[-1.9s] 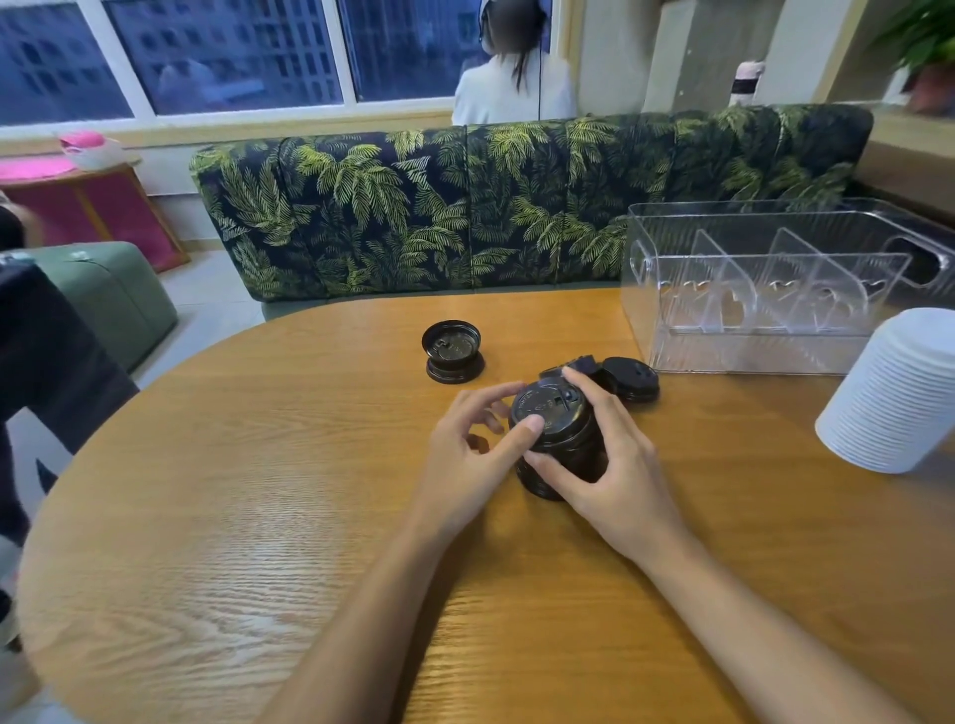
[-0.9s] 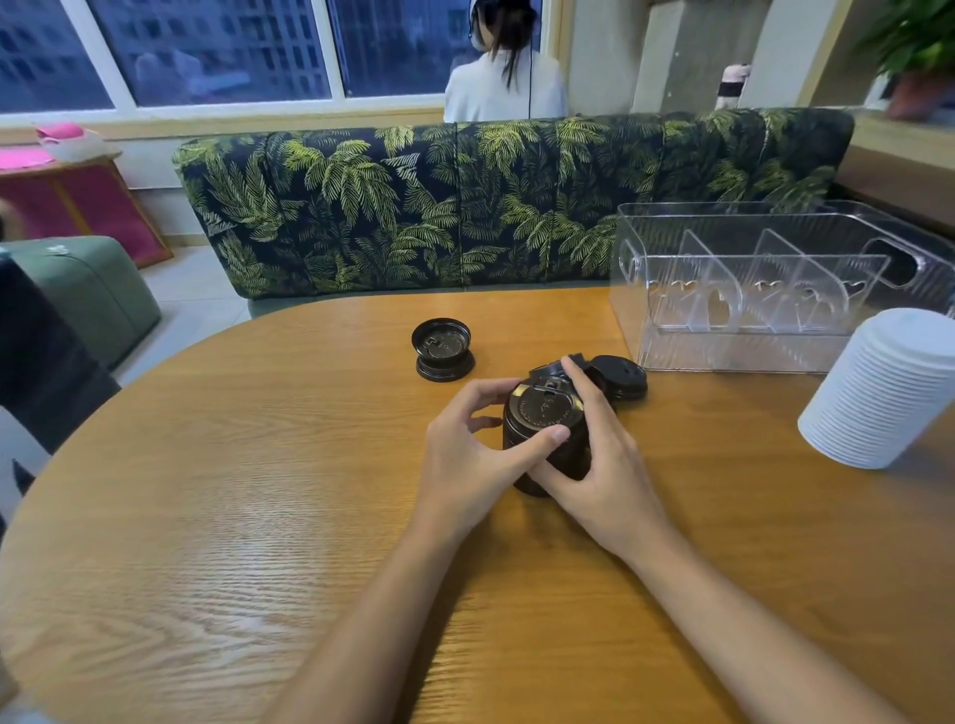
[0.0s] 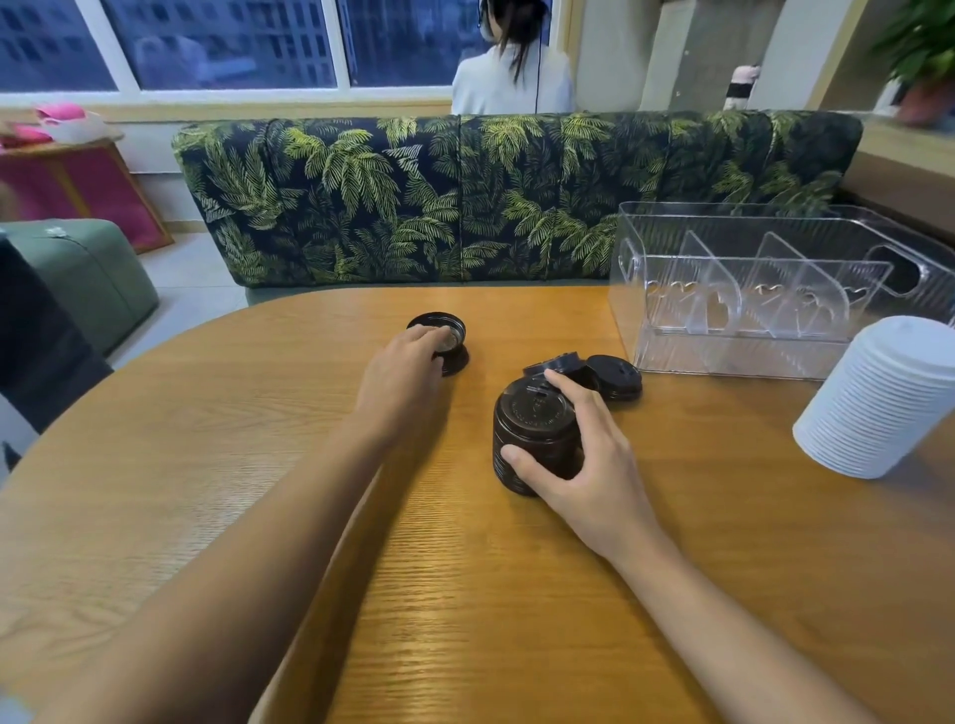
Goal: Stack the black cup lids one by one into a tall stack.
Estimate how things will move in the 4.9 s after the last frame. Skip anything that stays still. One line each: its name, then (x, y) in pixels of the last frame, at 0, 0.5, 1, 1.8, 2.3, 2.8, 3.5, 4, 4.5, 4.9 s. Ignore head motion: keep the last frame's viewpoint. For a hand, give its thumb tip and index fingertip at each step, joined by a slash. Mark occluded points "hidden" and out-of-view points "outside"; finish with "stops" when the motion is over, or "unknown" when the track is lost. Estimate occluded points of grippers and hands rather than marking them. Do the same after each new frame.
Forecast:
black cup lid: (439, 331) (447, 339) (470, 372) (524, 403) (523, 406) (526, 411) hidden hidden hidden hidden
black cup lid: (451, 361) (451, 361) (451, 361) (451, 361) (451, 361) (451, 361) (451, 361) (454, 368) (476, 369) (527, 405)
left hand: (436, 357)/(448, 327) (435, 357)/(448, 348) (454, 371)/(444, 343) (517, 420)/(512, 363) (558, 428)/(519, 366) (558, 438)/(518, 368) (464, 386)/(458, 359) (463, 382)/(430, 329) (476, 377)/(457, 342) (527, 432)/(514, 377)

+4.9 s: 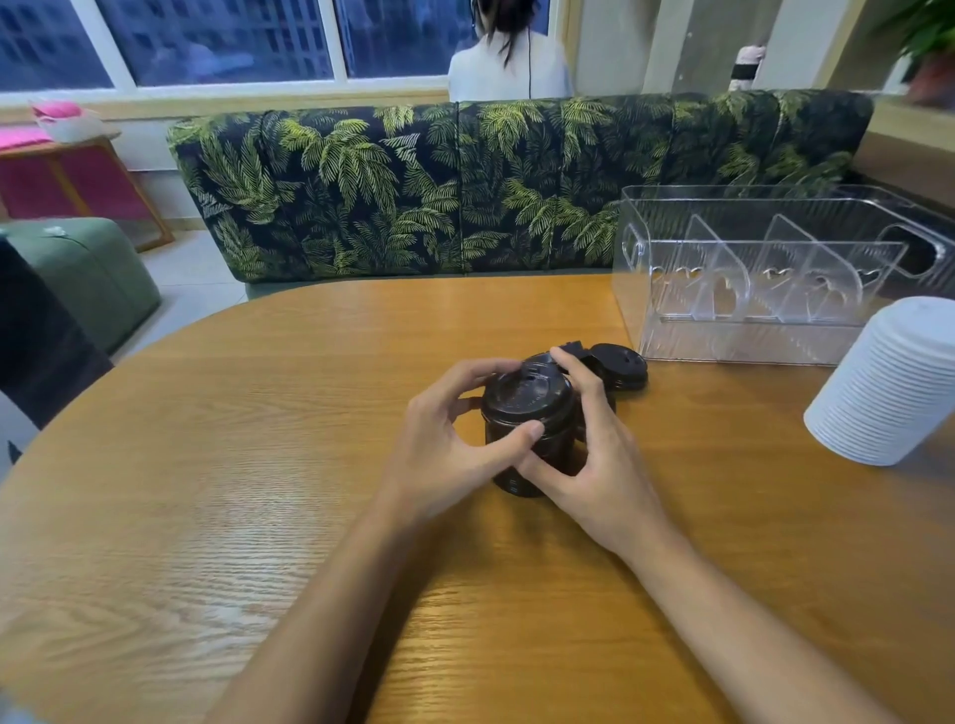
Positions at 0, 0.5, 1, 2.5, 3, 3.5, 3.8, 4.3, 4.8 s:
stack of black cup lids: (530, 439) (530, 435) (531, 434) (705, 446) (708, 444) (707, 444) (710, 450) (712, 448) (712, 442)
black cup lid: (564, 352) (564, 352) (564, 352) (564, 352) (561, 359) (639, 366) (684, 396) (706, 402) (712, 405)
left hand: (529, 423)/(515, 367) (531, 413)/(516, 353) (536, 429)/(524, 365) (515, 398)/(511, 375) (577, 345)/(542, 328) (651, 389)/(630, 331) (719, 418)/(701, 366) (729, 421)/(709, 376) (728, 427)/(713, 376)
right hand: (509, 448)/(553, 350) (508, 447)/(541, 364) (510, 448)/(545, 367) (670, 474)/(711, 394) (673, 472)/(714, 393) (680, 455)/(720, 375) (685, 452)/(728, 366) (683, 454)/(748, 357) (681, 455)/(746, 361)

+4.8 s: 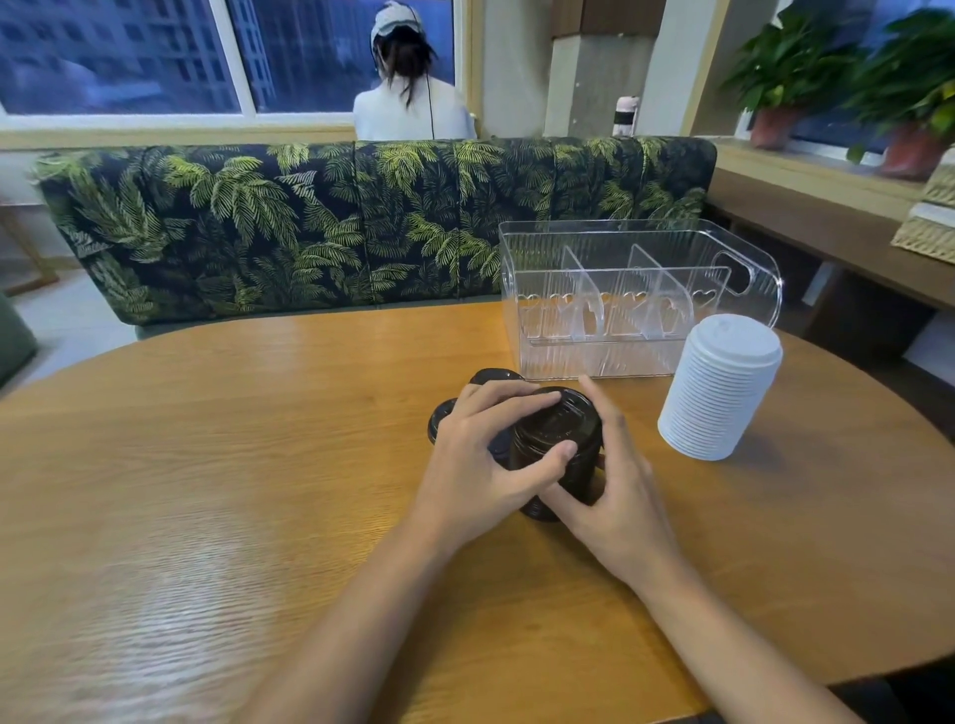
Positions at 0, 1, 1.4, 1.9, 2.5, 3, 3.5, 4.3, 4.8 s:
stack of black cup lids: (557, 455) (580, 446) (572, 450) (557, 458) (546, 476) (548, 467) stops
black cup lid: hidden (488, 417) (484, 413) (494, 389) (545, 424) (548, 423) (550, 425) stops
left hand: (565, 441)/(554, 395) (498, 450)/(502, 423) (492, 427)/(489, 416) (457, 390)/(465, 357) (556, 427)/(543, 391) (563, 444)/(530, 365) (567, 458)/(534, 366) (560, 455)/(534, 399) (557, 468)/(537, 404)
right hand: (534, 470)/(581, 379) (554, 456)/(600, 389) (548, 460)/(591, 389) (541, 464)/(581, 379) (532, 476)/(558, 396) (532, 475)/(564, 396) (535, 474)/(566, 394) (537, 474)/(574, 406) (535, 477)/(563, 406)

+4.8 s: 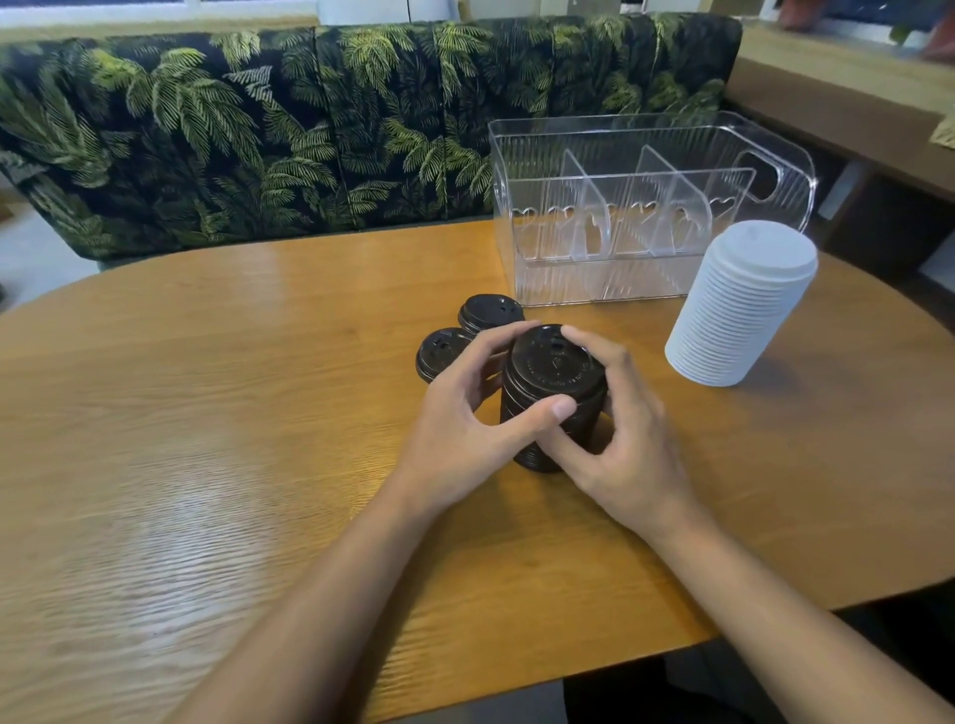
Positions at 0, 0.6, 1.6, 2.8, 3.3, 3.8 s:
stack of black cup lids: (551, 397) (552, 398) (553, 399) (594, 367) stops
black cup lid: (446, 355) (453, 358) (554, 350) hidden hidden hidden
black cup lid: (491, 315) (491, 315) (491, 315) (491, 315) (510, 322) (523, 305)
left hand: (560, 402)/(536, 332) (478, 371)/(438, 313) (537, 381)/(525, 309) (503, 348)/(481, 304) (525, 341)/(484, 283) (522, 315)/(501, 287)
right hand: (535, 412)/(566, 333) (528, 420)/(565, 331) (537, 407)/(582, 319) (558, 382)/(618, 311) (566, 376)/(627, 306) (573, 365)/(623, 303)

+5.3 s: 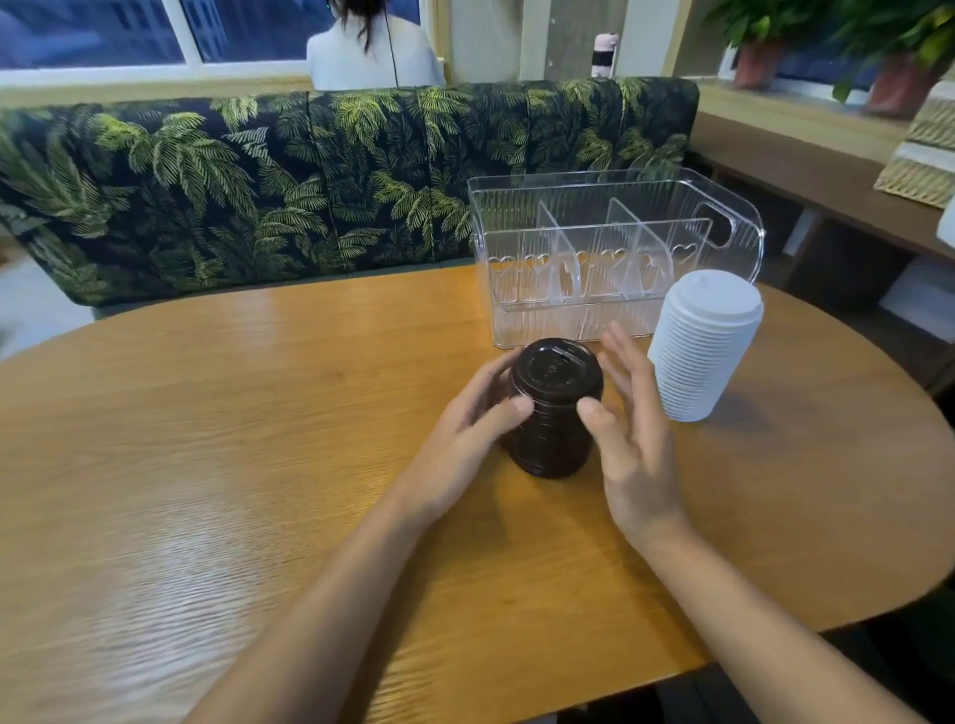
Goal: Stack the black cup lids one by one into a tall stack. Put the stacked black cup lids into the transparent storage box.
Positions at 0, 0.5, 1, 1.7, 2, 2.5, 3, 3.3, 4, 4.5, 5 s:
stack of black cup lids: (552, 409) (541, 408) (542, 413) (511, 441) (406, 318) (396, 224) (519, 172) (549, 210) (516, 254) (512, 277) (531, 254)
left hand: (531, 401)/(526, 355) (570, 466)/(541, 392) (578, 475)/(536, 382) (535, 513)/(495, 405) (427, 368)/(401, 301) (410, 275)/(391, 212) (526, 213)/(512, 160) (550, 233)/(535, 209) (507, 247)/(497, 206) (506, 215)/(500, 193) (546, 221)/(535, 187)
right hand: (581, 397)/(605, 330) (505, 407)/(518, 335) (507, 409)/(522, 345) (488, 494)/(501, 378) (386, 346)/(396, 270) (374, 223)/(384, 164) (492, 145)/(517, 100) (530, 183)/(549, 147) (499, 256)/(511, 221) (490, 280)/(511, 246) (543, 236)/(550, 197)

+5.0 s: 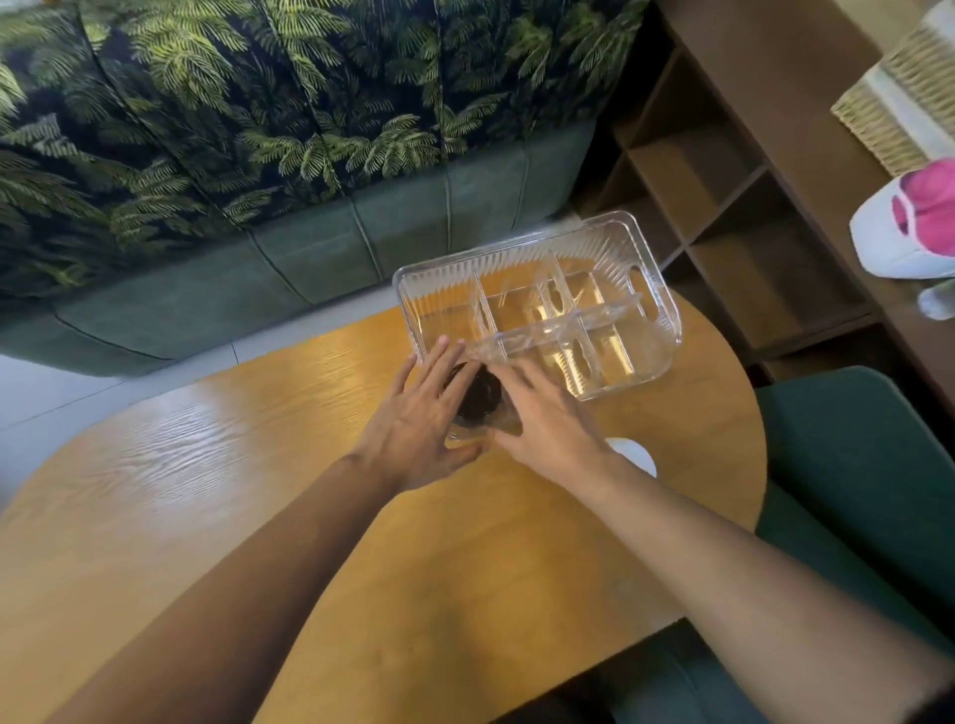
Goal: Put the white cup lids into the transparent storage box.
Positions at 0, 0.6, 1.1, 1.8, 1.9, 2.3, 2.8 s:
stack of white cup lids: (630, 460) (630, 460) (600, 470) (598, 403) (586, 382) (547, 361) (532, 361)
left hand: (492, 439)/(475, 353) (596, 523)/(574, 431) (598, 498)/(597, 439) (595, 440)/(584, 370) (586, 421)/(574, 347) (507, 372)/(498, 301) (478, 360)/(473, 297)
right hand: (489, 430)/(490, 362) (603, 516)/(623, 408) (598, 506)/(597, 414) (602, 443)/(609, 362) (586, 420)/(597, 337) (544, 390)/(542, 322) (531, 389)/(527, 324)

